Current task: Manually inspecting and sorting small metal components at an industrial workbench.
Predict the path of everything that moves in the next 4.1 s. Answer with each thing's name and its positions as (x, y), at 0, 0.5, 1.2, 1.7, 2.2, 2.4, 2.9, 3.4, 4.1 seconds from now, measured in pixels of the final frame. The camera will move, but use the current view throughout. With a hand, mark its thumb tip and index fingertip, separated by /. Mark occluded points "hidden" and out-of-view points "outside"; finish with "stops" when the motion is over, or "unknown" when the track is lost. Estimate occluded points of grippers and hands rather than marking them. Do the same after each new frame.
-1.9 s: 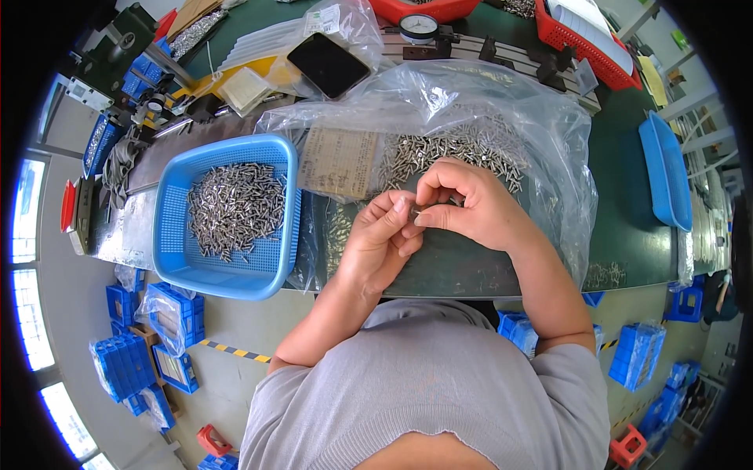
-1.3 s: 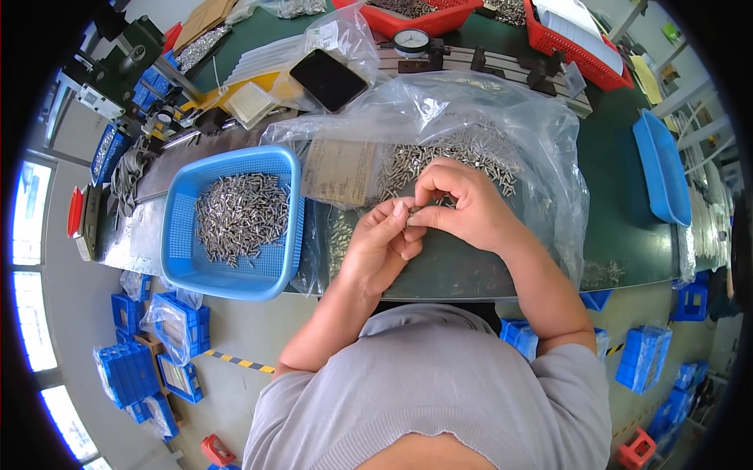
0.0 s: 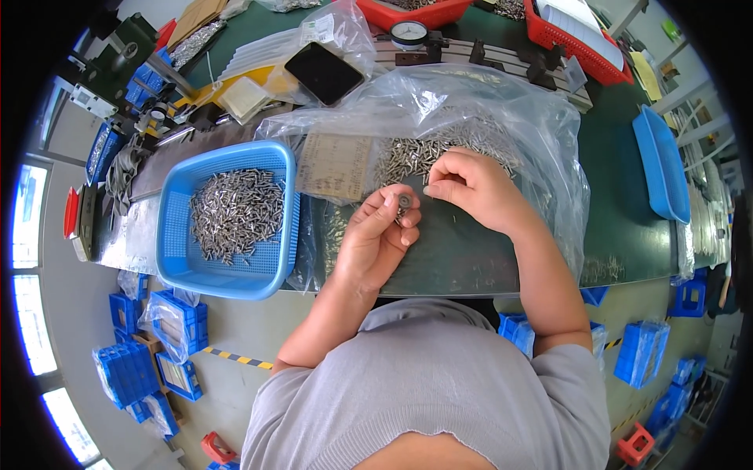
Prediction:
small metal pin: hidden hidden hidden hidden (434, 194) (420, 200) (411, 199) hidden hidden
right hand: (433, 192)/(442, 186) (413, 194)/(421, 197) (406, 207)/(414, 195) (442, 179)/(445, 173) (445, 194)/(449, 186) (428, 200)/(435, 196) (413, 209)/(420, 200) (436, 185)/(436, 178) (426, 195)/(429, 193)

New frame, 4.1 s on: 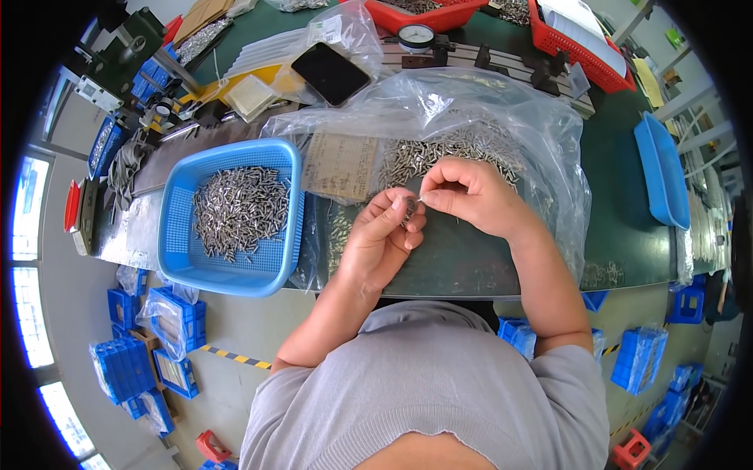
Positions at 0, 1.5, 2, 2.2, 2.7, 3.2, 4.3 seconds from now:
left hand: (398, 199)/(408, 198) (383, 189)/(406, 191) unknown
right hand: (429, 197)/(432, 195) (429, 190)/(429, 180) (442, 198)/(441, 187) (443, 198)/(443, 187) (447, 199)/(447, 186) (444, 193)/(449, 187) (414, 211)/(419, 199)

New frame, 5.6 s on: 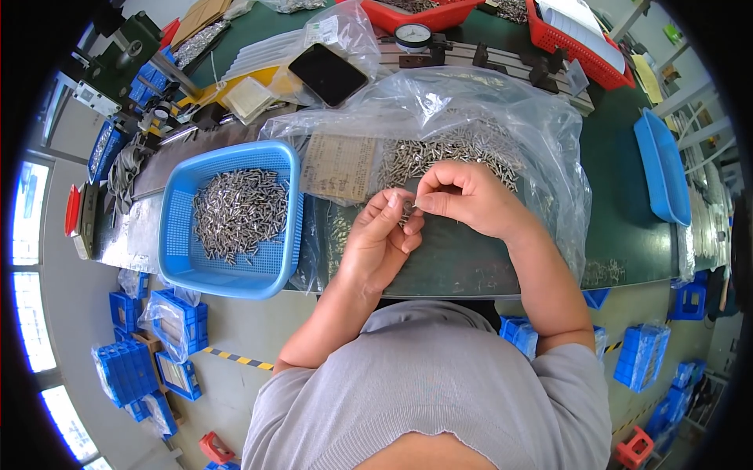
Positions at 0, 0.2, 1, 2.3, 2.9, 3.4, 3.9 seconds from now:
small metal pin: hidden hidden hidden hidden hidden (416, 181) (411, 199)
right hand: (422, 203)/(427, 202) (419, 205)/(424, 204) (432, 179)/(434, 173) (417, 205)/(421, 201) (432, 180)/(429, 170) (428, 185)/(431, 178) (419, 204)/(426, 201)

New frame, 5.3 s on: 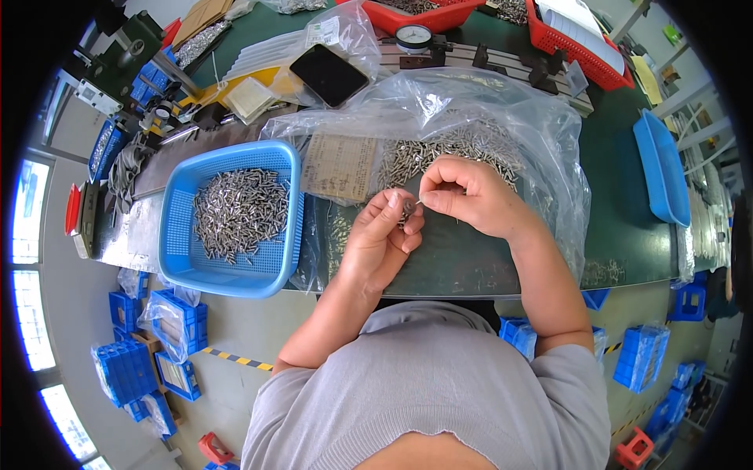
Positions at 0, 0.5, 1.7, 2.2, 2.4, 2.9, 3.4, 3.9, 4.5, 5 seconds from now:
small metal pin: hidden hidden (420, 193) (409, 200) (407, 199) (404, 196) (400, 193) hidden hidden hidden
right hand: (429, 199)/(434, 197) (419, 210)/(422, 198) (426, 187)/(432, 188) (412, 199)/(421, 201) (411, 203)/(420, 202) (409, 196)/(416, 199) (408, 192)/(424, 191) (406, 197)/(419, 197) (405, 193)/(414, 192) (405, 194)/(416, 190)

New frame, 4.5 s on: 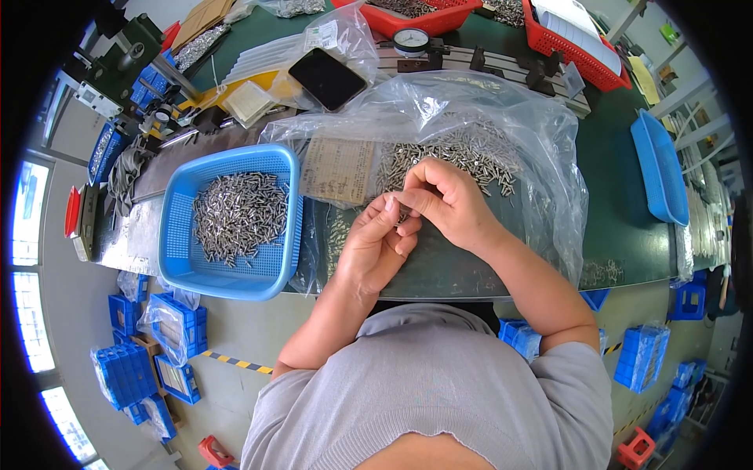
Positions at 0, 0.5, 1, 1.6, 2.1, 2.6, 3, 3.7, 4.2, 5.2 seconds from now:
right hand: (403, 196)/(412, 195) (403, 197)/(414, 193) (409, 193)/(411, 196) (411, 204)/(408, 194) (431, 184)/(431, 177) (430, 192)/(427, 184) (417, 202)/(420, 201) (418, 212)/(419, 202) (443, 198)/(446, 189) (413, 211)/(418, 200)

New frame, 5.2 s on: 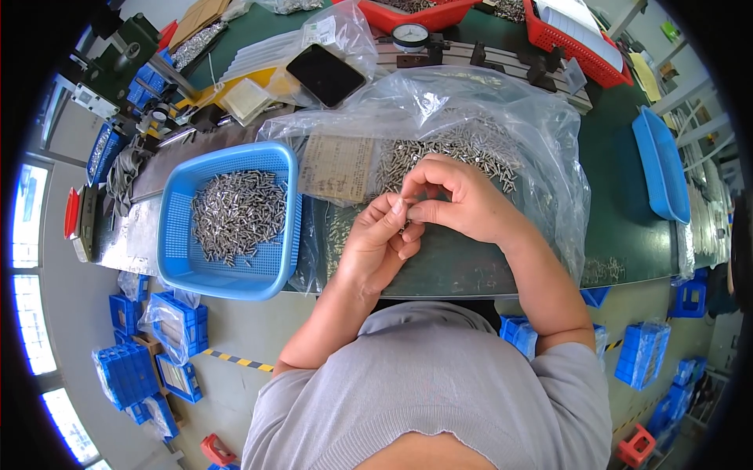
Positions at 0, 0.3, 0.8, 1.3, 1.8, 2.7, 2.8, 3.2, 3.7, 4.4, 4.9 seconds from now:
right hand: (413, 209)/(418, 198) (416, 207)/(422, 193) (430, 193)/(438, 185) (419, 190)/(416, 191) (409, 206)/(409, 199) (431, 187)/(426, 180) (427, 185)/(425, 180) (414, 195)/(412, 193) (411, 203)/(413, 200) (416, 208)/(420, 200) (450, 189)/(450, 179)

